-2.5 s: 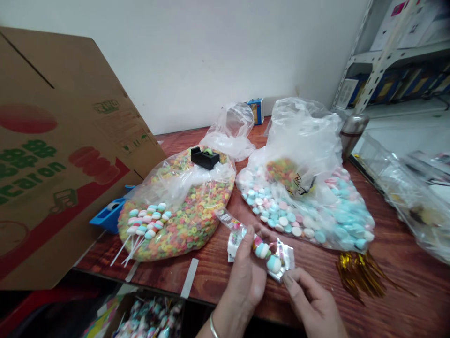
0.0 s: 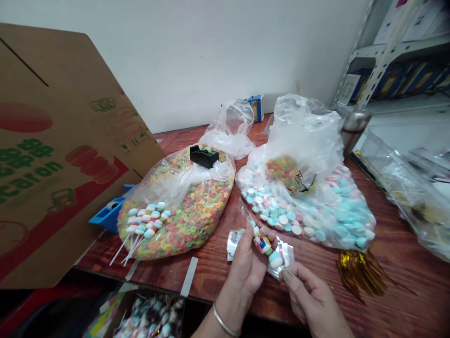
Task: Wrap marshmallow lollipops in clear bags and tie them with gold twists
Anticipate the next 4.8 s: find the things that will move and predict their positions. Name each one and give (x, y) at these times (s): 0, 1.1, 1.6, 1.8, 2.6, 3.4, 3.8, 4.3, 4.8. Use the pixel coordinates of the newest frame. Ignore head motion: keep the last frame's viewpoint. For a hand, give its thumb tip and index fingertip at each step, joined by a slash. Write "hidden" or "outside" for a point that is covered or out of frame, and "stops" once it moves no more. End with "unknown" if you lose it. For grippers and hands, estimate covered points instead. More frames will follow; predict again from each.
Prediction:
blue and white marshmallow lollipop: (265, 245) (263, 239) (267, 229) (282, 238) (281, 218) (320, 236) (306, 232) (302, 232) (297, 228)
clear printed wrapper bag: (261, 239) (267, 245) (269, 233) (285, 243) (282, 222) (318, 237) (304, 234) (301, 233) (296, 229)
gold twist tie: hidden hidden hidden hidden (394, 264) (302, 243) (296, 252) (292, 247) (287, 243)
left hand: (253, 224)/(259, 226) (268, 237)/(277, 233) (286, 245)/(294, 246) (292, 256)/(302, 249) (297, 242)/(292, 238) (296, 248)/(304, 238) (295, 245)/(297, 247) (293, 248)/(296, 243) (285, 246)/(293, 239)
right hand: (286, 272)/(285, 287) (287, 272)/(282, 280) (291, 260)/(284, 255) (296, 256)/(292, 268) (407, 280)/(394, 269) (315, 260)/(308, 266) (302, 253)/(297, 255) (298, 250)/(298, 259) (290, 248)/(287, 250)

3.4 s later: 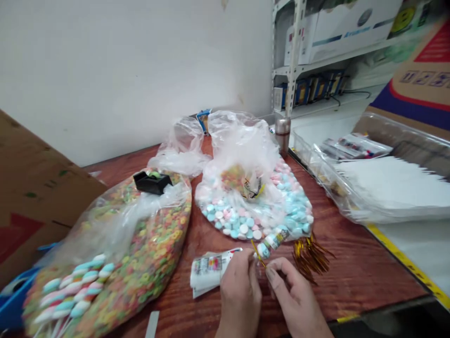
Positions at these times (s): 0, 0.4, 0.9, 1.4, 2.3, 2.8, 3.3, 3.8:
blue and white marshmallow lollipop: (271, 242) (261, 242) (257, 243) (253, 241) hidden hidden hidden hidden
clear printed wrapper bag: (270, 244) (259, 245) (256, 245) (252, 243) hidden hidden hidden hidden
gold twist tie: (259, 255) (255, 267) (250, 264) (246, 261) hidden hidden hidden hidden
clear printed wrapper bag: (212, 267) (212, 267) (212, 267) (212, 267) (212, 267) (212, 288) (219, 276) (224, 264)
left hand: (254, 263)/(259, 250) (252, 261)/(255, 262) (250, 266)/(253, 257) (244, 265)/(251, 254) unknown
right hand: (270, 270)/(267, 279) (260, 266)/(258, 269) (255, 265)/(258, 275) (248, 266)/(248, 269) unknown

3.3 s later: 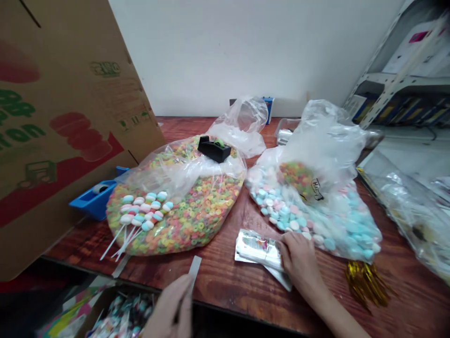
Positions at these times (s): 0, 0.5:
clear printed wrapper bag: (263, 250) (298, 241)
left hand: (207, 290)/(210, 273) (281, 234)/(287, 229)
right hand: (280, 242)/(279, 248) (318, 262)/(322, 238)

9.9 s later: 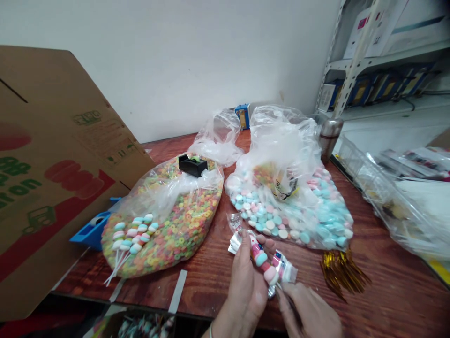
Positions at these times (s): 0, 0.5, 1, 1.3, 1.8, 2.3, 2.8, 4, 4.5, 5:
clear printed wrapper bag: (248, 243) (251, 242) (254, 246) (255, 243) (252, 244) (253, 246) (263, 245) (278, 260) (261, 228) (271, 229)
pink and blue marshmallow lollipop: (262, 262) (262, 261) (263, 258) (263, 254) (257, 251) (254, 248) (260, 241) (275, 252) (257, 220) (269, 223)
gold twist tie: hidden hidden hidden hidden hidden hidden hidden hidden (362, 262) (367, 250)
left hand: (245, 232)/(258, 239) (246, 233)/(258, 235) (248, 224)/(251, 220) (256, 227)/(258, 234) (245, 228)/(256, 232) (254, 233)/(259, 226) (264, 243)/(272, 241) (292, 271)/(292, 263) (275, 239)/(270, 238) (282, 242)/(279, 242)

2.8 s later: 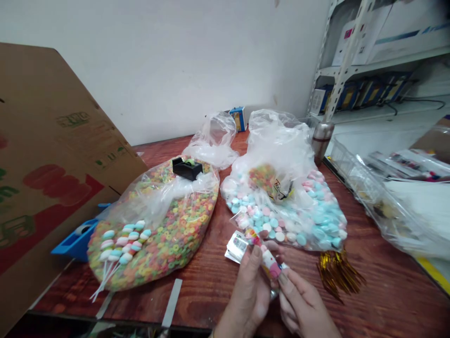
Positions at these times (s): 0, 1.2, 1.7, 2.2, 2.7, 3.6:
clear printed wrapper bag: (261, 250) (276, 265) (258, 233) (268, 233) (285, 245) (281, 240)
pink and blue marshmallow lollipop: (258, 246) (273, 257) (254, 224) (266, 227) (289, 238) (284, 233)
gold twist tie: hidden hidden (357, 263) (362, 250) (280, 250) (277, 254)
left hand: (262, 248)/(270, 245) (291, 276)/(290, 267) (273, 243)/(268, 242) (281, 246)/(277, 246) (270, 254)/(277, 242) (274, 254)/(278, 245)
right hand: (277, 276)/(271, 288) (292, 280)/(282, 296) (366, 271)/(359, 270) (381, 269)/(374, 274) (287, 262)/(283, 272) (279, 253)/(278, 263)

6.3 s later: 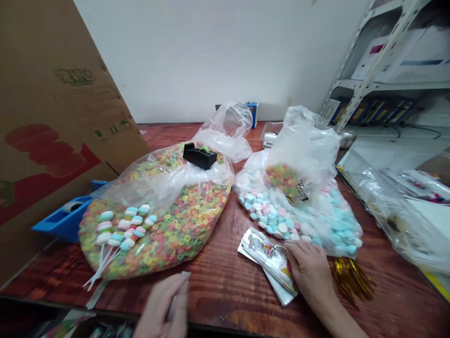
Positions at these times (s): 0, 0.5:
clear printed wrapper bag: (269, 257) (298, 258)
left hand: (207, 290)/(207, 277) (277, 241)/(287, 233)
right hand: (286, 249)/(283, 251) (315, 259)/(309, 241)

